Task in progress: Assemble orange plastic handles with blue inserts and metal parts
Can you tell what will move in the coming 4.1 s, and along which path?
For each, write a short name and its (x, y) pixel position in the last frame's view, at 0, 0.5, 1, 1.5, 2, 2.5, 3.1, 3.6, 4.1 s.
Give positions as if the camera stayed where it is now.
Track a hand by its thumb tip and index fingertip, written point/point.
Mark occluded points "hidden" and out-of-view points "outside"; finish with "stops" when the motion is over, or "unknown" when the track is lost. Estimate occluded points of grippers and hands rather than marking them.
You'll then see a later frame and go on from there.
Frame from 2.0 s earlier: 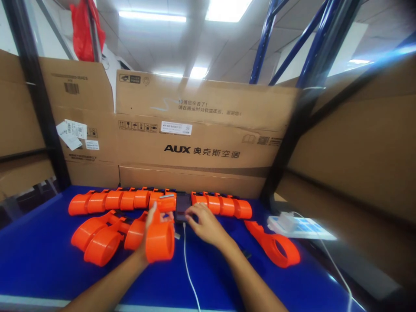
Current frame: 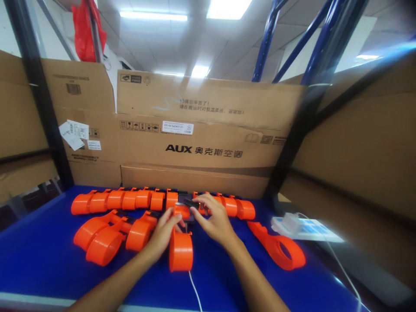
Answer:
orange plastic handle: (181, 242) (180, 245) (177, 246) (173, 251) (176, 257) (178, 249) (179, 251) (178, 251) (177, 246)
black and silver metal part: (187, 201) (184, 208) (181, 209) (184, 213) (184, 217) (181, 211) (184, 213) (183, 213) (178, 208)
blue plastic insert: hidden hidden hidden hidden hidden hidden hidden (199, 223) (196, 213)
left hand: (181, 214)/(181, 217) (183, 218)/(183, 212) (182, 218)/(182, 214) (182, 219)/(183, 219) (183, 224)/(183, 228) (182, 219)/(182, 218) (184, 220)/(184, 218) (184, 220)/(184, 215) (180, 216)/(179, 211)
right hand: (194, 208)/(192, 201) (190, 213)/(185, 205) (194, 206)/(190, 204) (193, 210)/(191, 211) (193, 212)/(190, 214) (221, 215)/(223, 217) (224, 230)/(225, 226) (197, 217)/(197, 217) (191, 212)/(192, 208)

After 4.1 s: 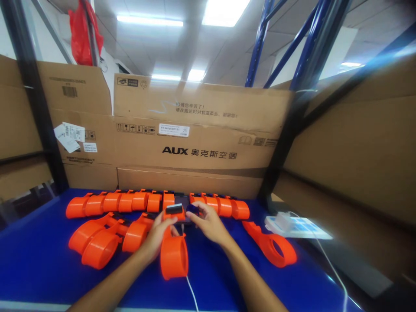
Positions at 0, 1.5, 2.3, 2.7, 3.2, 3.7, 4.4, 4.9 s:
orange plastic handle: (174, 247) (175, 244) (176, 245) (174, 245) (171, 246) (177, 255) (172, 254) (180, 254)
blue plastic insert: (192, 213) (185, 212) (185, 214) (184, 214) (182, 214) (183, 217) (179, 216) (177, 218)
left hand: (176, 217)/(176, 212) (177, 213)/(177, 211) (178, 216)/(178, 211) (177, 215)/(178, 212) (176, 214)/(176, 212) (185, 226)/(184, 207) (180, 220)/(183, 211) (178, 220)/(183, 214)
right hand: (187, 213)/(189, 209) (185, 219)/(188, 223) (186, 221)/(190, 225) (184, 220)/(186, 224) (186, 217)/(189, 221) (189, 211)/(186, 205) (194, 206)/(190, 209) (215, 229)/(211, 225)

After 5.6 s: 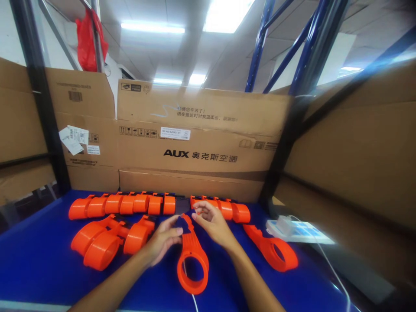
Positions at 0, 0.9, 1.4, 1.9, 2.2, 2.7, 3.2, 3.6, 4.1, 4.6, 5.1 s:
orange plastic handle: (192, 258) (188, 237) (189, 237) (185, 232) (180, 228) (177, 217) (175, 217) (174, 218) (182, 224) (187, 236) (194, 250)
black and silver metal part: hidden hidden hidden hidden hidden hidden hidden hidden hidden (171, 205) (181, 212)
blue plastic insert: (200, 224) (181, 209) (179, 213) (179, 214) (186, 219) (185, 222) (184, 223) (184, 222) (189, 216) hidden hidden
left hand: (183, 228)/(187, 216) (175, 216)/(175, 207) (177, 217)/(175, 206) (175, 219)/(170, 202) (173, 222)/(169, 202) (179, 221)/(175, 205) (178, 220)/(172, 207) (177, 218)/(170, 207) (174, 219)/(171, 203) (174, 212)/(176, 212) (179, 216)/(181, 225)
right hand: (194, 213)/(194, 207) (192, 212)/(193, 206) (189, 216)/(189, 209) (186, 218)/(187, 209) (182, 228)/(183, 209) (184, 231)/(183, 212) (182, 233)/(181, 211) (182, 233)/(181, 211) (187, 224)/(188, 204) (193, 217)/(187, 211) (203, 268)/(196, 233)

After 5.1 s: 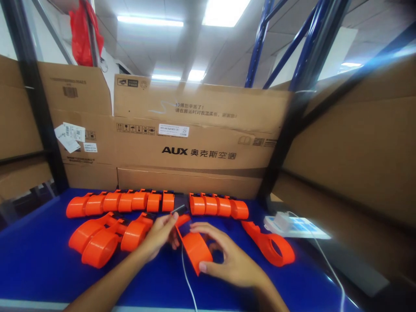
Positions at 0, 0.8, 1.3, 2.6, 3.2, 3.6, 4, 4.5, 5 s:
orange plastic handle: (193, 247) (222, 236) stops
orange plastic handle: (270, 244) (270, 244) (259, 241) (161, 233) (162, 243) (168, 242) (166, 241) (168, 244) (175, 238)
black and silver metal part: (179, 210) (203, 217) stops
left hand: (178, 213)/(180, 222) (178, 214)/(181, 215) (175, 212)/(180, 213) (163, 205)/(173, 215) (169, 213)/(172, 212) (170, 211)/(173, 211) (170, 210)/(175, 213) (172, 213)/(177, 213) (172, 211)/(174, 208)
right hand: (202, 265)/(194, 230) (234, 222)/(236, 213) (255, 225)/(255, 231) (172, 240)/(168, 236) (189, 204)/(187, 205) (192, 202)/(190, 204) (193, 203)/(191, 205) (191, 207)/(188, 207) (202, 202)/(198, 198)

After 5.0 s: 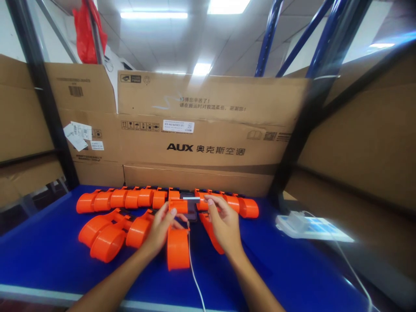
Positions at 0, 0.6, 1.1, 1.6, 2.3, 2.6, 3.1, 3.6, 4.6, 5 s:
orange plastic handle: (178, 239) (181, 241) (182, 248) (173, 233) (173, 234) (173, 239) (194, 266) (194, 268) (183, 261) (178, 233)
black and silver metal part: (209, 215) (209, 215) (209, 215) (209, 215) (215, 223) (212, 223) hidden hidden hidden hidden
thin silver metal strip: (192, 198) (187, 201) (187, 205) (176, 197) (176, 198) (182, 203) (201, 219) (200, 218) (192, 212) (179, 197)
left hand: (176, 208)/(179, 206) (180, 211)/(183, 209) (183, 213)/(186, 211) (172, 203)/(176, 213) (174, 205)/(176, 211) (178, 209)/(181, 214) (195, 227)/(203, 225) (197, 227)/(203, 222) (153, 253)/(156, 217) (172, 200)/(193, 214)
right hand: (208, 200)/(204, 196) (201, 205)/(195, 203) (207, 202)/(201, 202) (240, 221)/(240, 224) (222, 241)/(210, 238) (222, 220)/(215, 220) (220, 208)/(220, 214) (198, 219)/(192, 214) (191, 212)/(185, 210) (188, 173)/(187, 177)

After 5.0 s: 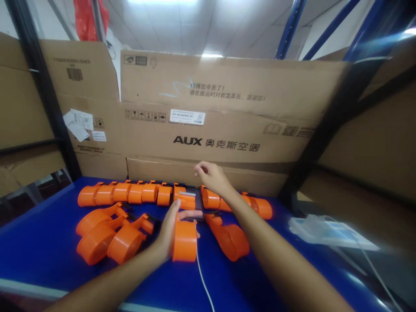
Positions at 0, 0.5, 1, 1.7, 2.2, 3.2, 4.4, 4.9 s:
orange plastic handle: (185, 233) (184, 248) (184, 247) (187, 243) (189, 249) (187, 248) (190, 256) (187, 255)
thin silver metal strip: (187, 194) (191, 204) (191, 204) (187, 203) hidden hidden hidden hidden
black and silver metal part: hidden hidden hidden (193, 177) (193, 206) (193, 209) (194, 214) (191, 212)
left hand: (179, 197)/(200, 213) (181, 210)/(197, 229) (180, 210)/(195, 236) (181, 208)/(190, 215) (185, 210)/(195, 216) (192, 218)/(192, 213) (198, 226)/(194, 219) (197, 224)/(193, 219)
right hand: (196, 168)/(194, 173) (187, 181)/(190, 177) unknown

